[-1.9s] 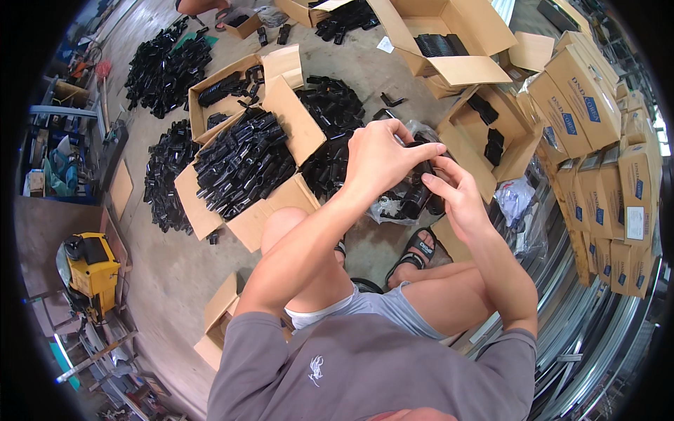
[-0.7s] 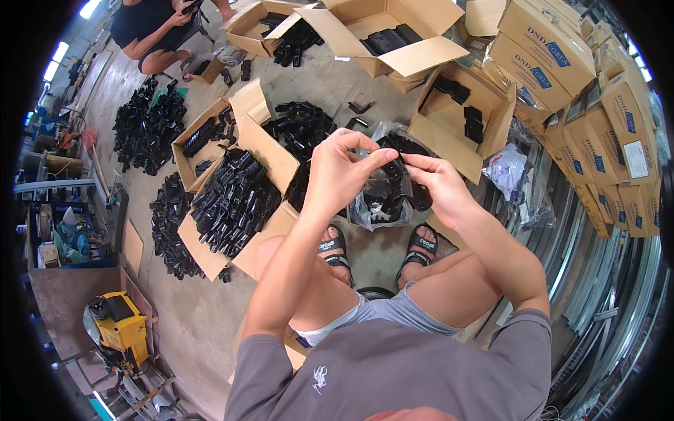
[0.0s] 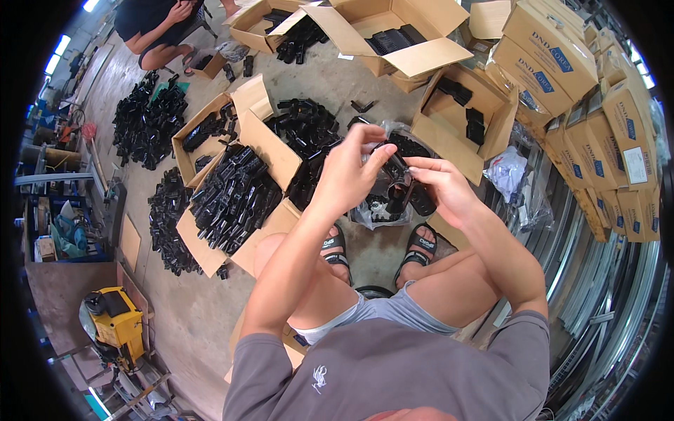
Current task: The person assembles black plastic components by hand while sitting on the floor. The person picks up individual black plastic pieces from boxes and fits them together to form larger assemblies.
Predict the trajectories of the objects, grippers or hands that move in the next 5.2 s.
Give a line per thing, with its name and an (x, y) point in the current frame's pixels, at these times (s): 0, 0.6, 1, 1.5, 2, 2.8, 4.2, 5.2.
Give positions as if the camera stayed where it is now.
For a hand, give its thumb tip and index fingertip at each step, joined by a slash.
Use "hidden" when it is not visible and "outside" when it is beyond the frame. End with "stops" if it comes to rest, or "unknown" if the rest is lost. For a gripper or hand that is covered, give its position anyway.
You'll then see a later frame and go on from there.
black three-way pipe joint: (401, 179) (406, 177) (406, 172) (373, 126) (359, 111) (354, 99) (391, 100) (396, 103)
left hand: (389, 149)/(382, 142) (395, 147)/(392, 152) (385, 145)/(379, 161) (341, 112)/(345, 129) (346, 122)/(342, 129) (368, 128)/(339, 129) (402, 127)/(374, 140) (403, 129)/(377, 143)
right hand: (414, 167)/(398, 162) (414, 160)/(407, 165) (433, 140)/(404, 159) (411, 193)/(416, 192) (380, 207)/(380, 203) (394, 141)/(392, 137) (407, 123)/(408, 117) (407, 126)/(409, 117)

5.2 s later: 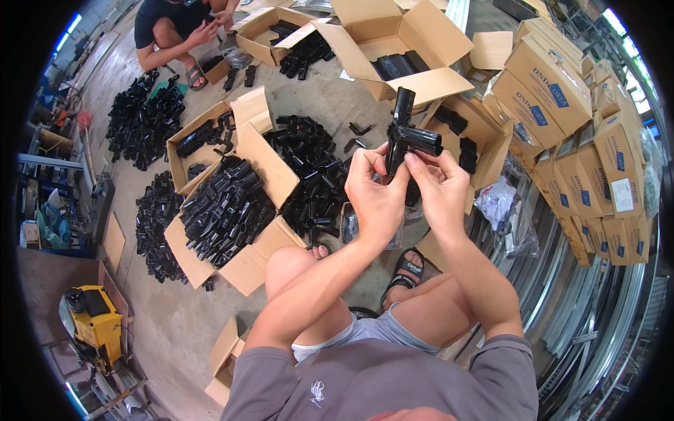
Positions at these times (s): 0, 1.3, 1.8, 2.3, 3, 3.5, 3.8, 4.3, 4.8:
black three-way pipe joint: (403, 134) (408, 134) (408, 134) (407, 134) (407, 137) (376, 131) (306, 138) hidden hidden
left hand: (408, 160)/(383, 172) (410, 162)/(386, 172) (408, 161)/(385, 172) (408, 161)/(385, 171) (407, 162)/(385, 172) (383, 155)/(359, 162) (347, 142)/(331, 143) (392, 276)/(401, 253) (399, 268)/(413, 240)
right hand: (411, 158)/(414, 149) (411, 159)/(415, 148) (410, 159)/(415, 146) (411, 160)/(417, 147) (411, 158)/(414, 147) (414, 155)/(412, 152) (415, 153)/(406, 157) (460, 143)/(456, 145) (463, 160)/(467, 160)

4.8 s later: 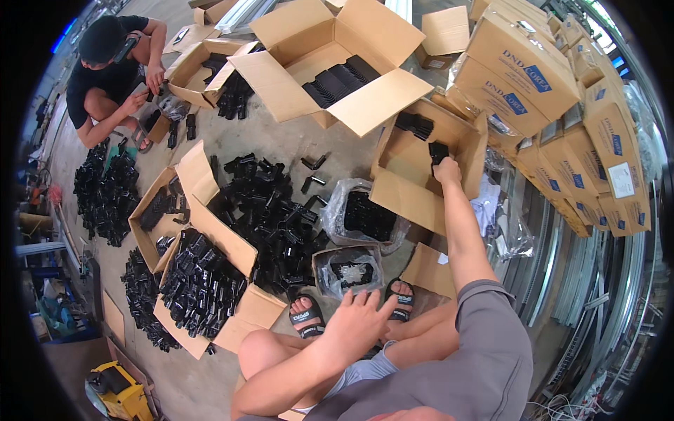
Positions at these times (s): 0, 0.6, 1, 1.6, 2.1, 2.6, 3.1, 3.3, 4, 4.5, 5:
black two-piece pipe clamp joint: (437, 154) (438, 156) (404, 179) (377, 255) (386, 249) (386, 258) (378, 258) (386, 263) (389, 257) (391, 263) (382, 261)
left hand: (385, 326)/(395, 295) (390, 322)/(399, 287) (393, 268)/(374, 230) (384, 286)/(388, 262) (384, 280)/(376, 263) (382, 290)/(377, 269) (382, 295)/(380, 263) (387, 299)/(384, 268) (386, 293)/(377, 267) (388, 303)/(382, 277) (384, 299)/(377, 276)
right hand: (444, 166)/(449, 164) (437, 163)/(436, 170) (416, 198)/(405, 206) (382, 258)/(371, 242) (398, 245)/(390, 225) (398, 255)/(390, 240) (388, 255)/(385, 237) (395, 254)/(386, 241) (396, 253)/(392, 241) (400, 253)/(393, 237) (387, 255)/(384, 241)

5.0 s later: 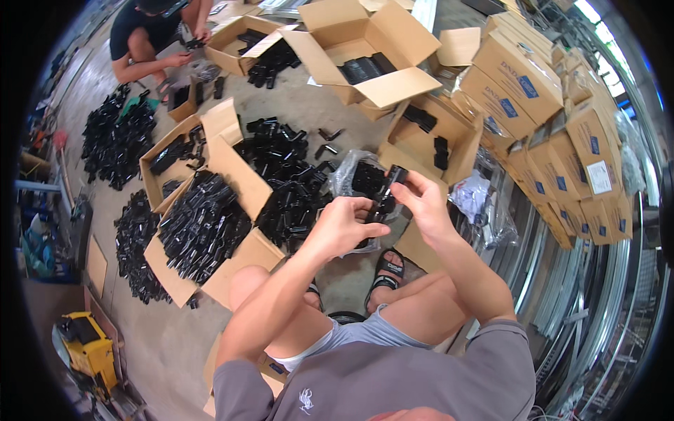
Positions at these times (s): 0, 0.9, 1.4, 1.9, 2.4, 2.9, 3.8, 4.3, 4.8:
black two-piece pipe clamp joint: (386, 196) (356, 165) (365, 175) (365, 176) (373, 198) (375, 194) (392, 176) (385, 156) (339, 133)
left hand: (386, 231)/(379, 214) (344, 191)/(337, 172) (347, 202)/(343, 184) (345, 199)/(341, 186) (353, 215)/(352, 202) (359, 218)/(366, 180) (383, 206)/(381, 158) (378, 183)/(370, 141) (346, 162)/(333, 126)
right hand: (393, 186)/(389, 179) (386, 195)/(389, 196) (382, 184)/(383, 182) (383, 188)/(378, 184) (388, 196)/(385, 189) (395, 189)/(392, 175) (421, 235)/(419, 248) (415, 242)/(408, 253) (422, 229)/(423, 241)

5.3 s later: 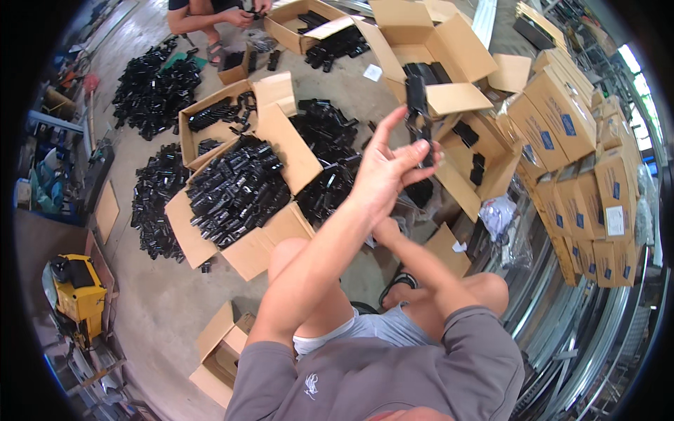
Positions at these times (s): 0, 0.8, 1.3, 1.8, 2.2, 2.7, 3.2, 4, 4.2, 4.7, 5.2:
black two-piece pipe clamp joint: (418, 118) (420, 135) (447, 164) (449, 168) (450, 170) (445, 170) (446, 169) (449, 176) (452, 173) (450, 174) (407, 152)
left hand: (417, 145)/(397, 114) (424, 161)/(403, 123) (446, 202)/(433, 151) (444, 205)/(435, 155) (442, 206)/(432, 156) (442, 206)/(434, 158) (442, 205)/(434, 157) (442, 211)/(436, 161) (442, 208)/(437, 161) (441, 209)/(437, 161) (391, 176)/(400, 133)
right hand: (372, 225)/(371, 224) (415, 166)/(414, 157) (461, 167)/(464, 157) (466, 173)/(466, 163) (469, 174)/(473, 168) (468, 174)/(472, 173) (470, 176)/(472, 175) (463, 176)/(463, 182) (470, 174)/(471, 175) (473, 171)/(466, 184) (393, 231)/(396, 231)

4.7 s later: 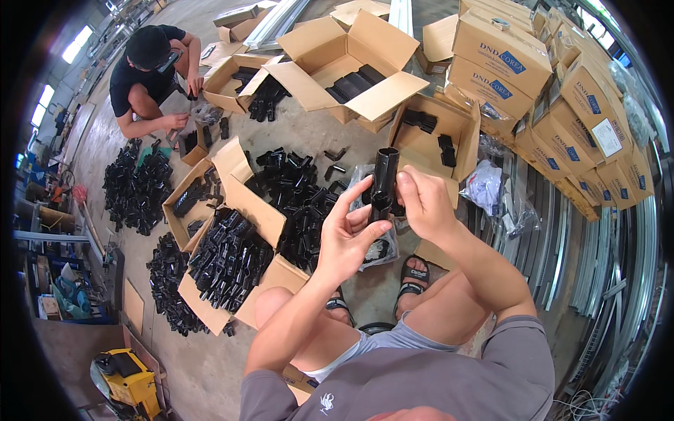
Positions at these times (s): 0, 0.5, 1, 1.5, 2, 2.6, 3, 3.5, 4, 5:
black two-piece pipe clamp joint: (383, 186) (339, 180) (317, 183) (318, 183) (312, 171) (320, 200) (323, 200) (335, 165) (366, 181) (344, 165)
left hand: (387, 224)/(368, 178) (334, 208)/(325, 166) (312, 212)/(300, 173) (315, 208)/(299, 170) (308, 201)/(289, 162) (323, 208)/(302, 175) (327, 209)/(308, 179) (331, 193)/(312, 181) (355, 209)/(346, 198) (336, 192)/(344, 183)
right hand: (404, 174)/(406, 189) (386, 246)/(390, 244) (384, 196)/(386, 194) (383, 191)/(386, 188) (359, 152)/(360, 149) (321, 198)/(317, 195) (326, 198)/(323, 195) (347, 168)/(340, 161) (375, 191)/(367, 188) (376, 207)/(379, 210)

